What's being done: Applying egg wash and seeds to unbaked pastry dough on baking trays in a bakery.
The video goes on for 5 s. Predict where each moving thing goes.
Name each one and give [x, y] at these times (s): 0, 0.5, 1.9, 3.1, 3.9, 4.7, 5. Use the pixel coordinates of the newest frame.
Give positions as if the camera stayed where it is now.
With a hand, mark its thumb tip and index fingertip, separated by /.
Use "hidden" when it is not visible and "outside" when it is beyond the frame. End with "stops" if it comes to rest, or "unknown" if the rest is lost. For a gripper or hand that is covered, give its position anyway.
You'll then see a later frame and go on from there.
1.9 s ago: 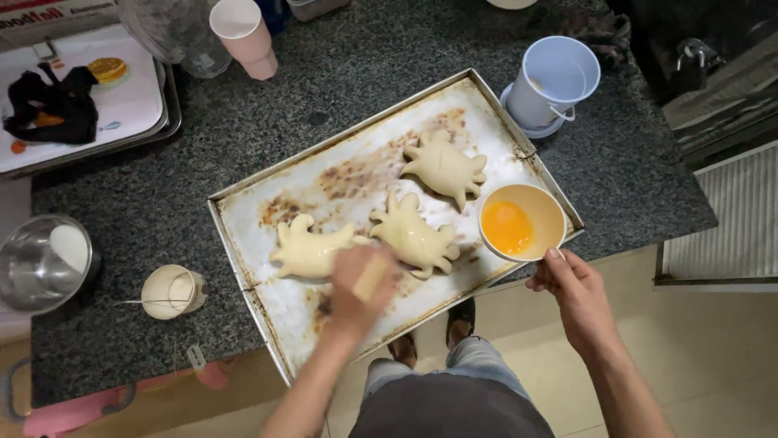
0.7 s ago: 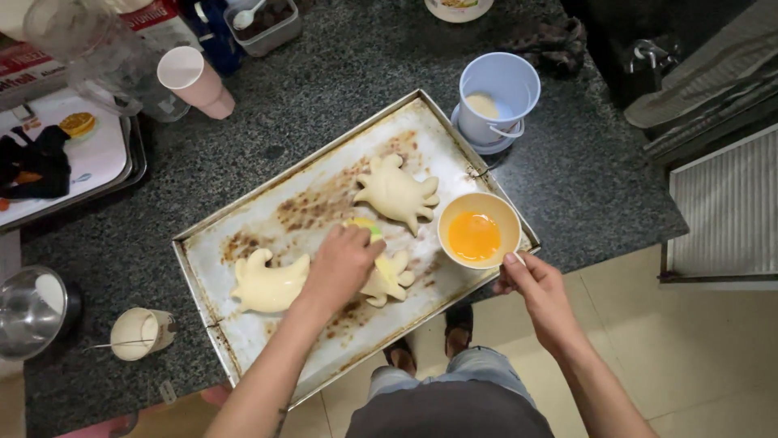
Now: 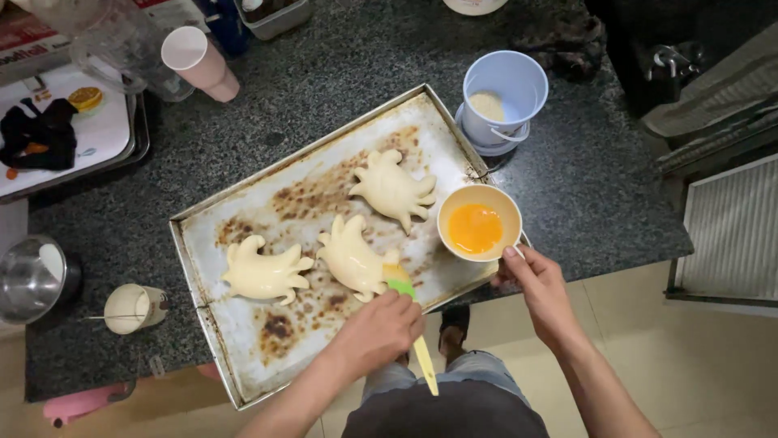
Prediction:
cream cup of egg wash: [479, 223] [482, 225] [440, 263] [480, 222] [477, 220] [441, 213] [444, 201]
yellow and green pastry brush: [411, 322] [419, 325] [360, 336] [385, 264] [381, 237] [413, 181] [347, 144]
left hand: [409, 324]/[412, 317] [420, 319]/[420, 316] [364, 332]/[372, 324] [381, 265]/[384, 269] [407, 231]/[415, 226] [430, 177]/[414, 181] [367, 139]/[372, 138]
right hand: [510, 252]/[498, 269] [513, 249]/[513, 276] [463, 294]/[459, 320] [512, 242]/[512, 267] [510, 235]/[514, 263] [474, 232]/[476, 258] [472, 224]/[471, 246]

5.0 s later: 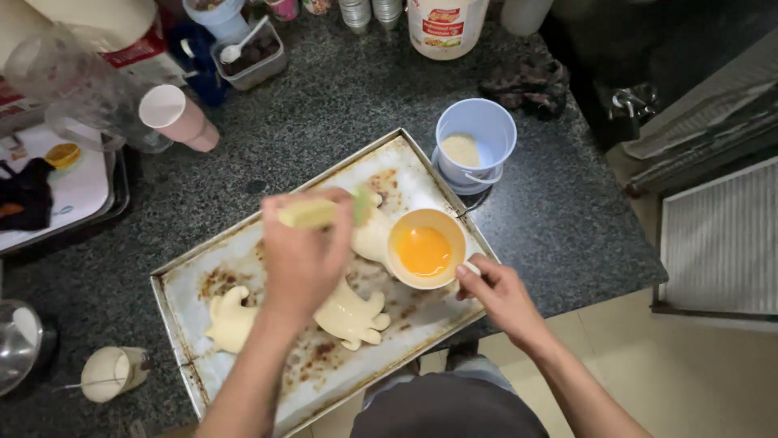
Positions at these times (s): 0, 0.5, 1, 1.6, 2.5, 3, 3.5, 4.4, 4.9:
cream cup of egg wash: [427, 248] [475, 242] [475, 232] [469, 227] [465, 224] [474, 228] [486, 228] [505, 228] [498, 231]
yellow and green pastry brush: [326, 212] [349, 180] [314, 166] [396, 304] [323, 240] [355, 205] [385, 232] [432, 287] [402, 239]
left hand: [345, 206]/[349, 204] [361, 180]/[356, 200] [321, 167]/[320, 182] [395, 300]/[402, 292] [330, 227]/[332, 226] [352, 225]/[363, 209] [378, 239]/[390, 228] [430, 286]/[429, 285] [408, 236]/[405, 246]
right hand: [456, 270]/[456, 291] [499, 267]/[493, 290] [500, 258]/[497, 283] [500, 255]/[489, 274] [496, 251]/[486, 270] [504, 257]/[495, 278] [516, 258]/[502, 272] [535, 254]/[529, 276] [527, 256]/[519, 275]

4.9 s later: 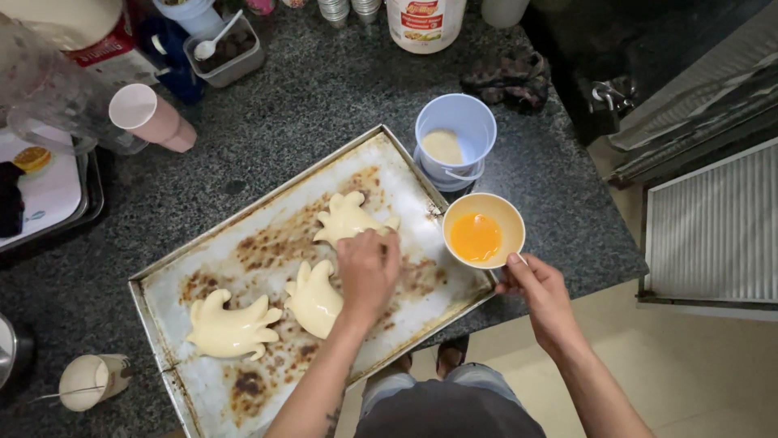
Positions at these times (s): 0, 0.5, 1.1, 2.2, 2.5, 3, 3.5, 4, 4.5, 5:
cream cup of egg wash: [483, 230] [476, 235] [450, 244] [502, 235] [516, 235] [526, 233] [532, 229] [544, 227] stops
yellow and green pastry brush: [387, 241] [361, 266] [328, 280] [408, 274] [386, 201] [498, 245] [558, 240] [547, 235] stops
small blue bucket of seeds: [455, 139] [455, 139] [455, 139] [455, 139] [455, 139] [455, 139] [455, 139] [455, 139] [454, 128] [342, 244]
left hand: [393, 237]/[390, 247] [375, 252]/[374, 247] [346, 267]/[350, 259] [395, 270]/[415, 257] [370, 201]/[370, 194] [498, 247]/[508, 232] [551, 258]/[563, 234] [494, 268]/[491, 264] [277, 310]/[278, 296] [327, 256]/[327, 238]
right hand: [512, 253]/[504, 273] [505, 259]/[499, 278] [480, 271]/[475, 292] [535, 255]/[525, 274] [547, 254]/[538, 272] [551, 248]/[551, 268] [551, 251]/[549, 265] [527, 145]/[527, 147] [483, 109]/[490, 118] [389, 208]/[420, 229]

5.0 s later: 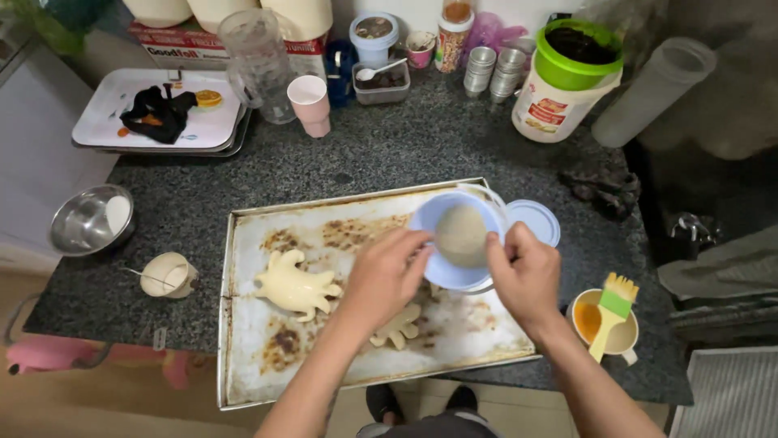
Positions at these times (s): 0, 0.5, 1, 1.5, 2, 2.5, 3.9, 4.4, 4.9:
small blue bucket of seeds: [457, 241] [386, 273] [390, 271] [413, 274] [424, 277] [430, 308] [481, 296] [490, 294] [499, 291]
left hand: [431, 251]/[436, 238] [398, 272]/[400, 281] [288, 255]/[292, 243] [266, 265]/[269, 257] [258, 261]/[263, 253] [421, 304]/[424, 308] [377, 293]/[381, 279] [351, 282]/[355, 274] [366, 286]/[374, 281]
right hand: [491, 237]/[510, 263] [418, 267]/[439, 293] [426, 260]/[446, 284] [450, 261]/[469, 285] [461, 265]/[479, 292] [459, 296]/[483, 320] [507, 285]/[528, 309] [516, 282]/[539, 307] [527, 282]/[546, 308]

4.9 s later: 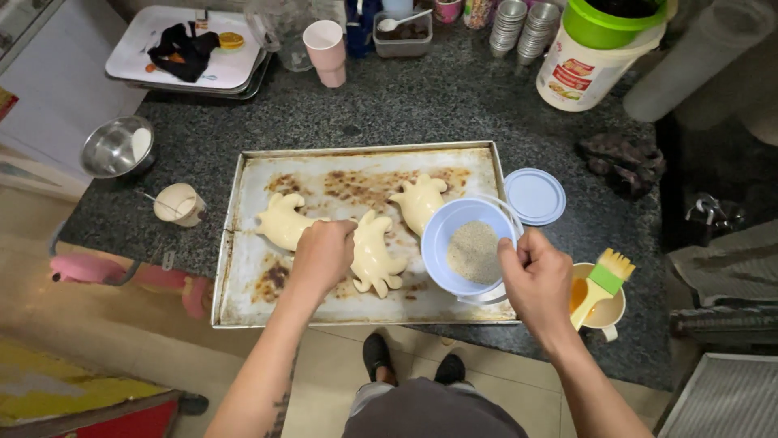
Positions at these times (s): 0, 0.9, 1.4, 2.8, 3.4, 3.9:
small blue bucket of seeds: [470, 248] [477, 255] [531, 241] [558, 180] [573, 172] [601, 160]
left hand: [349, 237]/[359, 234] [461, 242]/[472, 240] [413, 179]/[422, 173] [394, 230]/[400, 210] [384, 260]/[383, 239] [376, 263]/[373, 240]
right hand: [504, 244]/[520, 271] [510, 255]/[525, 279] [566, 246]/[577, 274] [572, 197]/[572, 204] [593, 184]/[592, 188] [619, 163]/[608, 190]

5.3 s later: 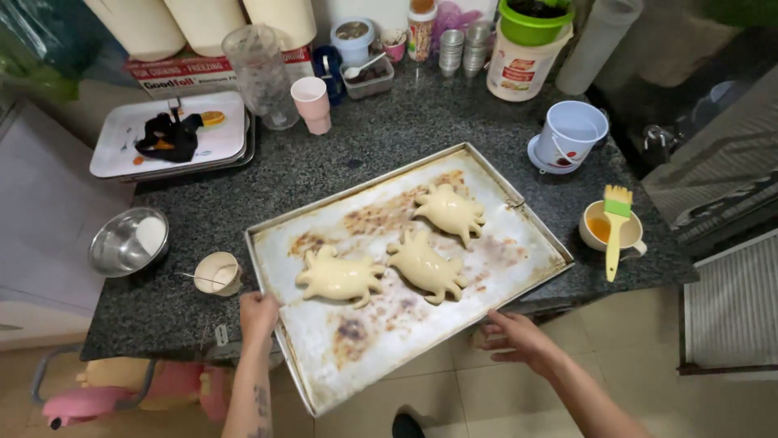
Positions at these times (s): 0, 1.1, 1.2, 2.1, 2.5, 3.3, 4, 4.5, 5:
metal baking tray with crab-shaped dough: [395, 265] outside outside outside outside outside outside outside outside
left hand: [272, 300]/[268, 300] outside outside outside [732, 403]/[696, 393] outside/[737, 360] outside/[753, 365] outside outside
right hand: [491, 313]/[485, 329] outside outside outside outside outside outside outside outside

